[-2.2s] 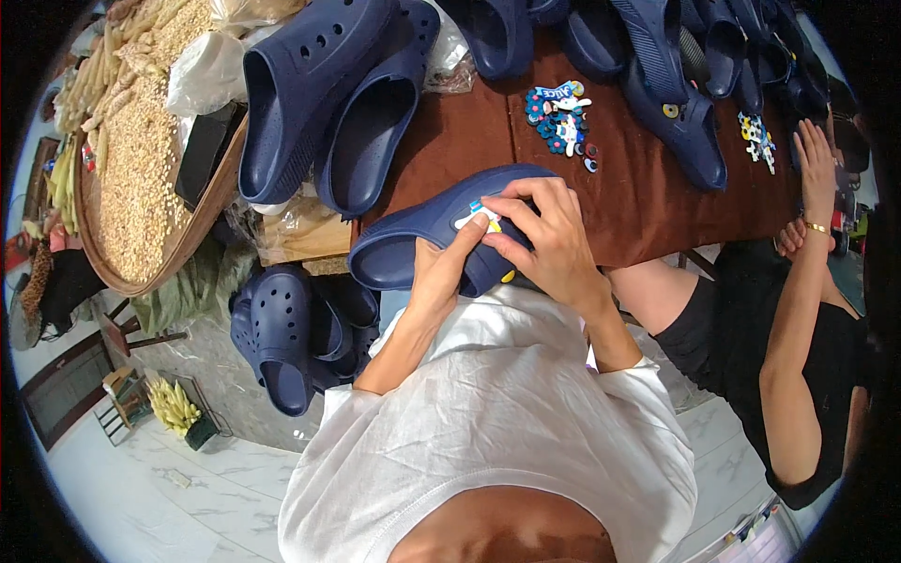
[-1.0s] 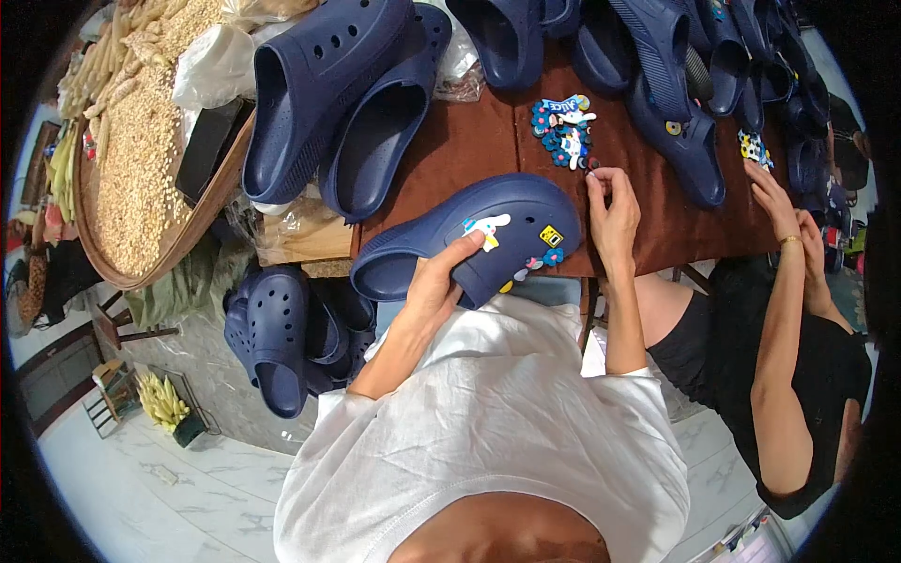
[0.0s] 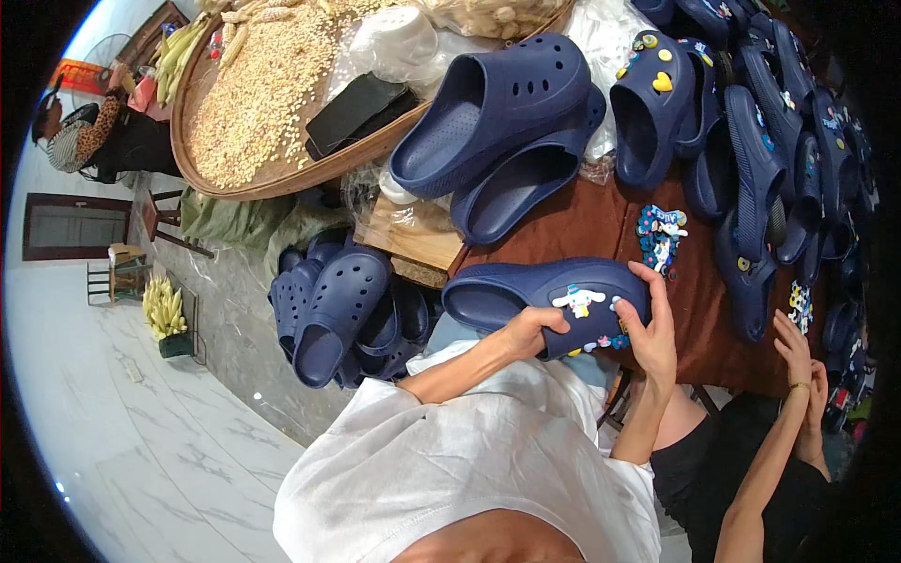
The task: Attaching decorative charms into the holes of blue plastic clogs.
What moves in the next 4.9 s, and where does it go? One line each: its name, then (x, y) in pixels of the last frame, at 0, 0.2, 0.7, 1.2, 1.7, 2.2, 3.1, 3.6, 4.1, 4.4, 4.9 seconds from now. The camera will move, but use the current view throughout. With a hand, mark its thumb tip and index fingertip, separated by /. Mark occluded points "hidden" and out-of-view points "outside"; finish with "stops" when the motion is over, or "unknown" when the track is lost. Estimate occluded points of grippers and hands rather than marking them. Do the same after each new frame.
navy blue clog: (546, 303) (552, 298) (566, 297) (606, 261) (663, 205) (679, 72) (616, 79) stops
navy blue clog: (490, 110) (490, 110) (490, 110) (490, 110) (490, 110) (490, 110) (513, 91) (550, 276) stops
white cartoon dog charm: (579, 300) (580, 295) (578, 279) (578, 240) (623, 184) (647, 9) hidden hidden hidden hidden hidden
pale heart charm: (617, 303) (618, 295) (621, 284) (629, 224) (668, 148) outside hidden hidden hidden hidden hidden
blue Alice banner charm: (664, 215) (664, 215) (664, 215) (664, 215) (664, 215) (664, 215) (664, 215) (664, 215) (664, 215) (656, 213) (633, 225)
left hand: (559, 330)/(596, 293) (561, 325)/(596, 288) (561, 296)/(582, 285) (564, 273)/(589, 247) (597, 246)/(633, 222) (474, 162)/(462, 115) (491, 121)/(484, 88) (531, 320)/(527, 284) (546, 289)/(553, 273) (544, 260)/(560, 253) (536, 252)/(558, 254)
right hand: (618, 303)/(631, 271) (617, 296)/(631, 267) (642, 290)/(646, 272) (638, 324)/(644, 310) (576, 307)/(605, 279) (659, 139)/(665, 126) (635, 220)/(632, 208) (621, 284)/(619, 275) (666, 237)/(666, 221) (665, 223)/(665, 209) (636, 238)/(638, 229)

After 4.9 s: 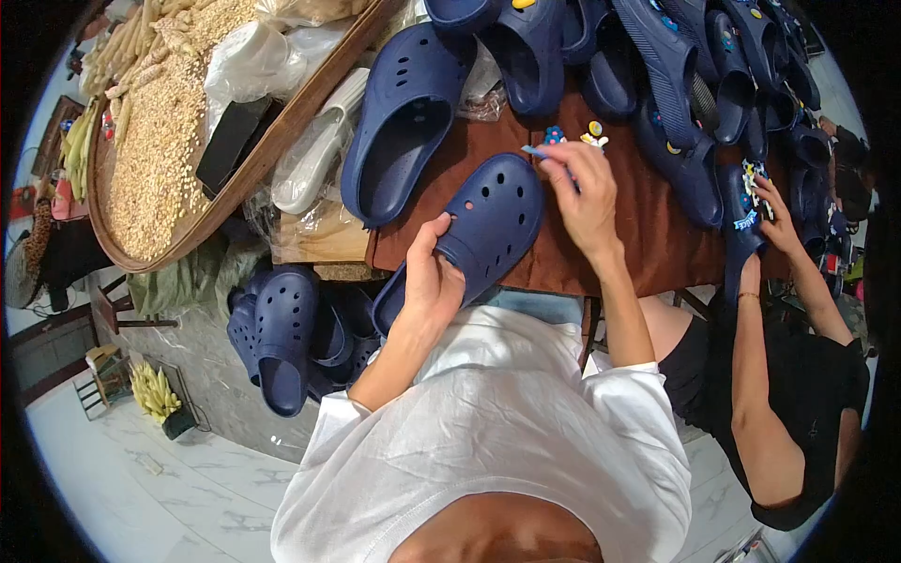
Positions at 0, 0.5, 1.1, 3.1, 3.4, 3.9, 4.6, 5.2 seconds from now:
blue Alice banner charm: (536, 152) (467, 222) (478, 229) (459, 183) stops
white rabbit charm: hidden (583, 171) (583, 171) (505, 232) (499, 234) (498, 239) (499, 231) (501, 238)
left hand: (442, 214)/(467, 208) (462, 226)/(474, 224) (469, 235)/(476, 230) (489, 247)/(481, 220) (508, 253)/(491, 221) (502, 246)/(487, 225) (500, 238)/(488, 213) (490, 256)/(497, 219)
right hand: (545, 164)/(545, 154) (490, 236)/(485, 220) (496, 248)/(496, 235) (501, 260)/(518, 228) (502, 266)/(508, 235) (512, 249)/(510, 237) (547, 219)/(553, 200) (537, 208)/(536, 199)

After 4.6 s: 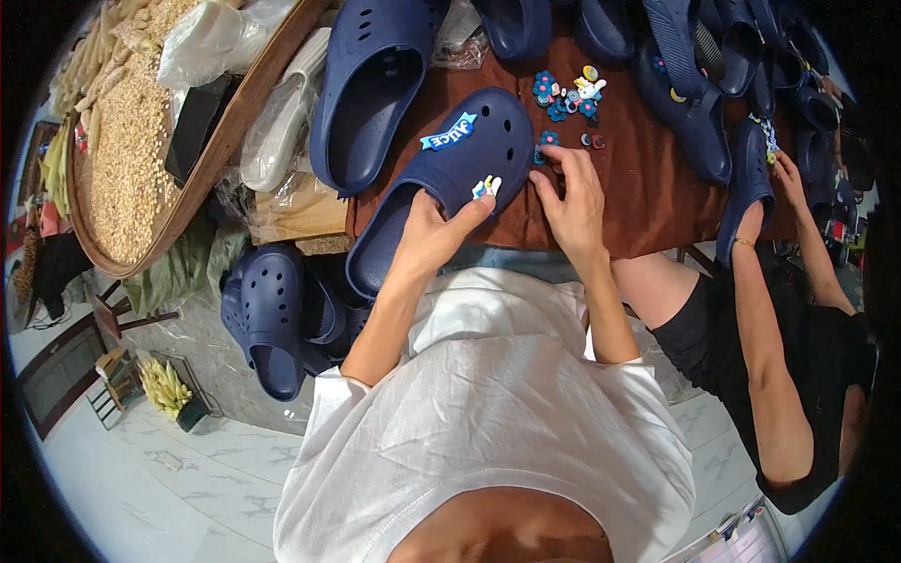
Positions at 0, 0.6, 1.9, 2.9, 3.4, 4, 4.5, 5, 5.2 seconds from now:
navy blue clog: (443, 183) (447, 181) (452, 205) (454, 203) (455, 204) (449, 212) (442, 215) (443, 219) (442, 212)
blue Alice banner charm: (449, 134) (445, 139) (438, 170) (453, 185) (449, 179) (452, 167) (467, 159) (475, 186) (473, 186)
white rabbit charm: (486, 189) (489, 197) (482, 226) (492, 240) (487, 240) (485, 231) (495, 229) (496, 245) (489, 246)
pink and blue candy charm: (539, 156) (525, 157) (503, 181) (517, 192) (514, 193) (509, 182) (517, 193) (523, 202) (521, 204)
blue flower charm: (549, 139) (549, 139) (550, 138) (510, 166) (512, 164) (507, 156) (516, 169) (525, 182) (523, 182)
small gray round charm: (586, 139) (586, 139) (586, 139) (586, 139) (586, 139) hidden hidden (510, 157) (513, 159)
left hand: (489, 196)/(475, 169) (480, 216)/(484, 174) (467, 250)/(474, 203) (462, 252)/(482, 198) (448, 240)/(469, 195) (439, 204)/(473, 174) (468, 201)/(487, 176) (475, 239)/(488, 225) (473, 247)/(484, 217)
right hand: (540, 171)/(546, 151) (528, 161)/(527, 150) (554, 143)/(559, 125) (508, 165)/(521, 119) (512, 167)/(519, 130) (590, 144)/(593, 136) (513, 136)/(511, 128) (510, 159)/(507, 138) (513, 161)/(509, 129)

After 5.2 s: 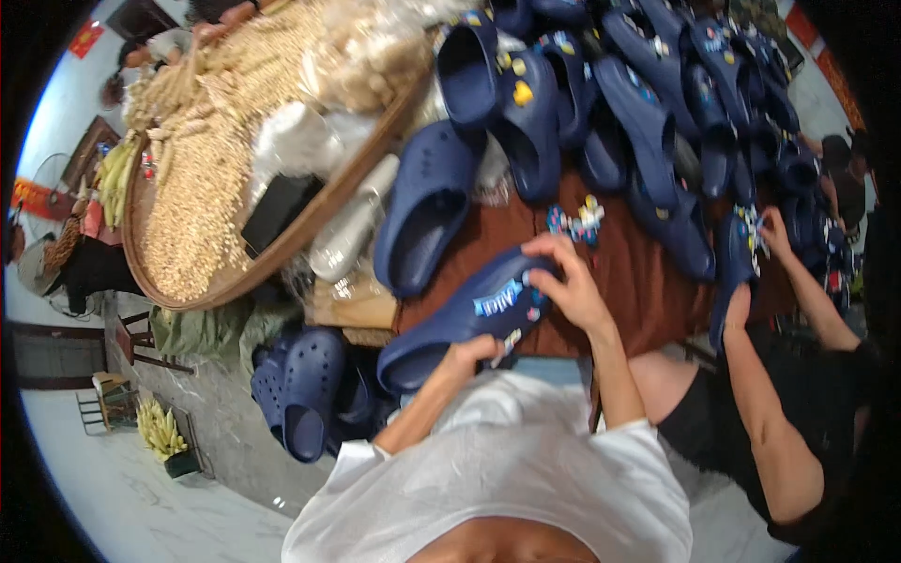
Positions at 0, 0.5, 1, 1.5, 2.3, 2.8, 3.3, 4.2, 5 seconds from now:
navy blue clog: (472, 318) (469, 322) (473, 323) (481, 332) (492, 289) (537, 225) (567, 72) hidden hidden
navy blue clog: (427, 208) (427, 208) (427, 208) (427, 208) (427, 208) (427, 208) (427, 208) (428, 202) (469, 275)
blue Alice banner charm: (497, 300) (492, 298) (503, 313) (496, 310) (477, 267) (507, 185) hidden hidden hidden
white rabbit charm: (507, 345) (509, 345) (510, 349) (508, 359) (510, 319) (564, 226) (585, 19) hidden hidden
pink and blue candy charm: (534, 314) (531, 311) (532, 322) (536, 327) (530, 276) (568, 177) hidden hidden hidden
blue flower charm: (536, 297) (538, 301) (540, 305) (540, 309) (528, 253) (553, 157) hidden hidden hidden
small gray round charm: (528, 277) (525, 278) (529, 287) (524, 289) (505, 238) (527, 150) hidden hidden hidden
left hand: (494, 348)/(505, 327) (494, 343)/(501, 331) (491, 357)/(503, 334) (487, 352)/(505, 337) (476, 298)/(496, 276) (489, 247)/(537, 230) (456, 261)/(447, 226) (479, 212)/(461, 198) (500, 284)/(501, 274)
right hand: (528, 279)/(526, 254) (530, 288)/(531, 275) (530, 286)/(533, 253) (528, 289)/(526, 260) (544, 297)/(564, 258) (517, 331)/(538, 281) (570, 94)/(575, 91) (562, 248)/(566, 231) (529, 275)/(529, 266)

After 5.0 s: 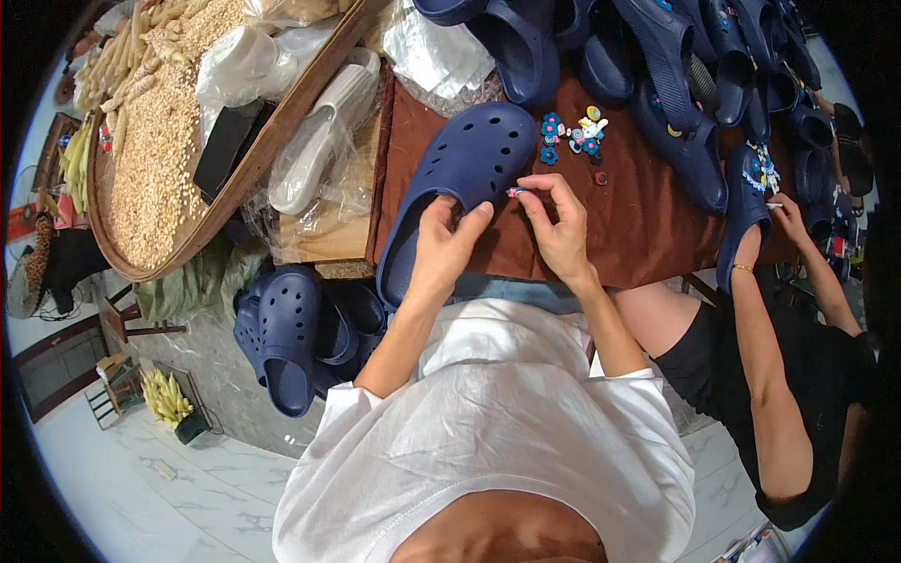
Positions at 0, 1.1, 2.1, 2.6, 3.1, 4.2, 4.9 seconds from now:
navy blue clog: (450, 197) (460, 211) (462, 208) (460, 207) (459, 210) (463, 213) (464, 216)
pink and blue candy charm: (515, 191) (497, 213) (498, 209) (499, 209) (501, 211) (498, 218) (501, 225)
blue flower charm: (549, 156) (549, 156) (554, 161) (536, 190) (509, 194) (506, 199) (510, 205)
red round charm: (601, 177) (601, 177) (601, 177) (601, 177) (601, 177) (601, 177) (553, 188)
left hand: (488, 205)/(489, 192) (493, 221)/(495, 210) (489, 217)/(482, 187) (490, 219)/(487, 191) (491, 224)/(490, 199) (486, 221)/(487, 200) (483, 236)/(486, 204)
right hand: (523, 194)/(522, 183) (500, 219)/(502, 210) (551, 170)/(557, 153) (546, 187)/(542, 180) (518, 192)/(516, 181) (574, 197)/(576, 183) (563, 188)/(559, 179)

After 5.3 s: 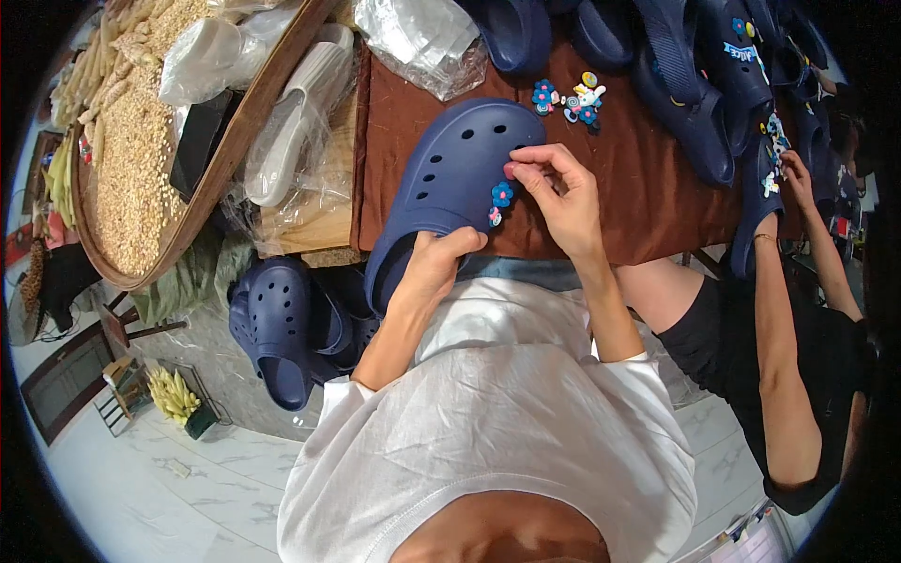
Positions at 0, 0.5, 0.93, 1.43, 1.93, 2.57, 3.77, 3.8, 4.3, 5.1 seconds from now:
navy blue clog: (450, 200) (442, 204) (443, 206) (455, 210) (459, 211) hidden (442, 220) (442, 220) (449, 226) hidden
pink and blue candy charm: (496, 215) (492, 225) (494, 228) (494, 228) (487, 232) hidden hidden hidden hidden hidden
small cartoon figure charm: hidden hidden hidden hidden (570, 102) (562, 112) (518, 185) (518, 185) (509, 183) hidden
left hand: (476, 236)/(474, 196) (476, 248)/(470, 202) (478, 254)/(484, 217) (469, 253)/(475, 207) (453, 263)/(459, 215) unknown
right hand: (515, 168)/(511, 159) (516, 177)/(511, 169) (514, 181)/(513, 174) (512, 182)/(509, 170) (564, 124)/(561, 113) (561, 117)/(564, 110) (520, 181)/(536, 142) (520, 181)/(535, 142) (523, 173)/(530, 140) (549, 121)/(557, 114)

